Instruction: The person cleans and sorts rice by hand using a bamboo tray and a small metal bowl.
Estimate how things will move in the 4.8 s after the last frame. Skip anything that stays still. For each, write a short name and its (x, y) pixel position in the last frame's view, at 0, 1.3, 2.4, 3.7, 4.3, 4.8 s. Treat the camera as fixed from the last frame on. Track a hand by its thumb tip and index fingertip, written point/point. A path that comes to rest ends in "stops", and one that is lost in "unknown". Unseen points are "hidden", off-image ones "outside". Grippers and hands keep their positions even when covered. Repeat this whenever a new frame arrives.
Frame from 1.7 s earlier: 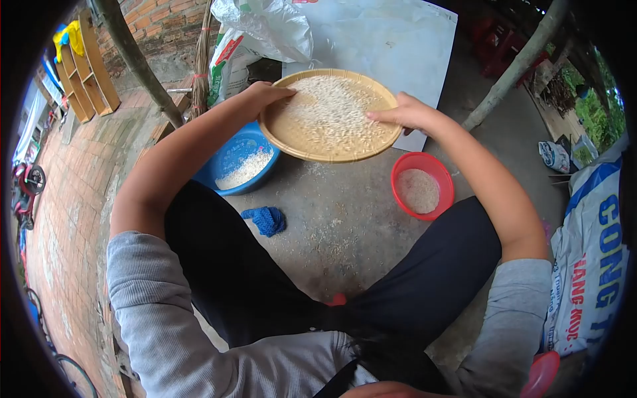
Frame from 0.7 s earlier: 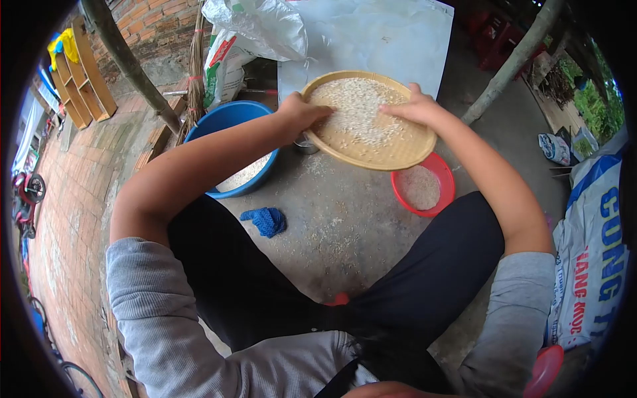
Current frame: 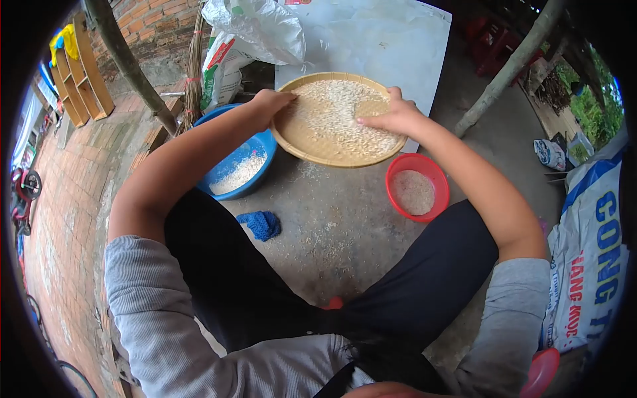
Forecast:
round woven bamboo tray: (338, 119) (339, 117) (376, 130) (367, 137) (342, 132) (349, 124)
left hand: (299, 97)/(293, 106) (291, 85)/(291, 96) (324, 103)/(320, 112) (317, 105)/(316, 115) (299, 98)/(302, 110) (300, 91)/(303, 103)
right hand: (364, 120)/(395, 97) (380, 106)/(392, 105) (397, 108)/(403, 111) (394, 123)/(397, 123) (384, 124)/(387, 125) (402, 97)/(400, 104)

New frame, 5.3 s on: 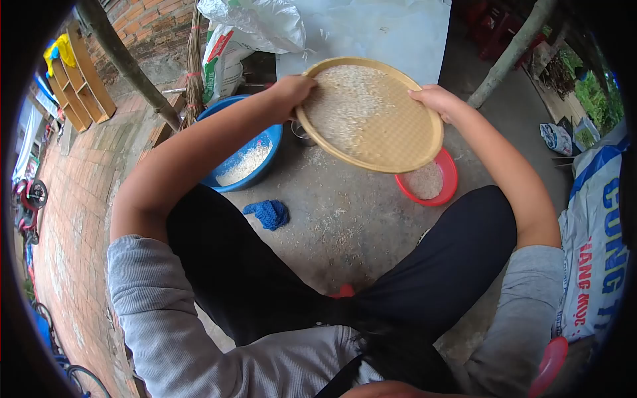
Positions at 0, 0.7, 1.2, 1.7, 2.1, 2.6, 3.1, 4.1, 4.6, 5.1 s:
round woven bamboo tray: (369, 115) (334, 114) (345, 119) (373, 121) (369, 114) (384, 117) (364, 125) (350, 101) (380, 103) (361, 93)
left hand: (315, 83)/(316, 90) (289, 76)/(292, 80) (298, 85)/(300, 95) (319, 90)/(316, 100) (312, 86)/(311, 93) (314, 85)/(316, 95) (298, 98)/(298, 102) (295, 58)/(290, 69) (327, 65)/(321, 77) (323, 54)/(323, 65)
right hand: (405, 92)/(404, 99) (381, 102)/(384, 103) (382, 112)/(384, 108) (402, 98)/(403, 105) (416, 81)/(413, 93) (420, 92)/(418, 101) (416, 89)/(424, 91) (406, 79)/(412, 84) (419, 83)/(422, 89) (416, 79)/(421, 83)

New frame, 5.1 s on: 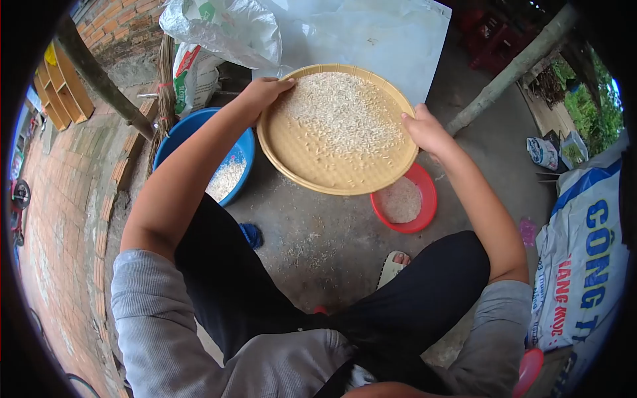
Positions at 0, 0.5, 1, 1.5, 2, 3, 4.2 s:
round woven bamboo tray: (338, 129) (361, 135) (338, 122) (364, 134) (325, 128) (324, 125) (352, 125)
left hand: (297, 82)/(297, 93) (302, 96)/(298, 102) (287, 77)/(289, 84) (295, 92)/(297, 96) (277, 85)/(281, 97) (284, 83)/(287, 93) (293, 84)/(291, 92)
right hand: (403, 115)/(408, 117) (403, 114)/(404, 119) (412, 105)/(417, 107) (419, 108)/(417, 113) (401, 117)/(400, 120) (403, 116)/(403, 121) (409, 107)/(402, 111)

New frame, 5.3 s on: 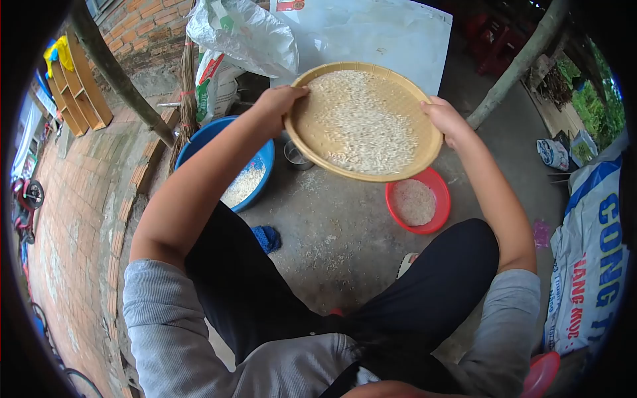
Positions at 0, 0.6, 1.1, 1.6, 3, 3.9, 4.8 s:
round woven bamboo tray: (363, 121) (338, 115) (353, 116) (363, 124) (360, 121) (360, 122) (351, 116)
left hand: (307, 88)/(307, 93) (295, 78)/(299, 86) (298, 82)/(302, 88) (306, 93)/(308, 98) (307, 92)/(306, 98) (302, 97)/(304, 103) (298, 93)/(299, 100)
right hand: (420, 102)/(414, 106) (407, 110)/(403, 116) (415, 103)/(408, 105) (416, 108)/(412, 112) (416, 112)/(411, 116) (419, 114)/(413, 116) (413, 115)/(409, 118)

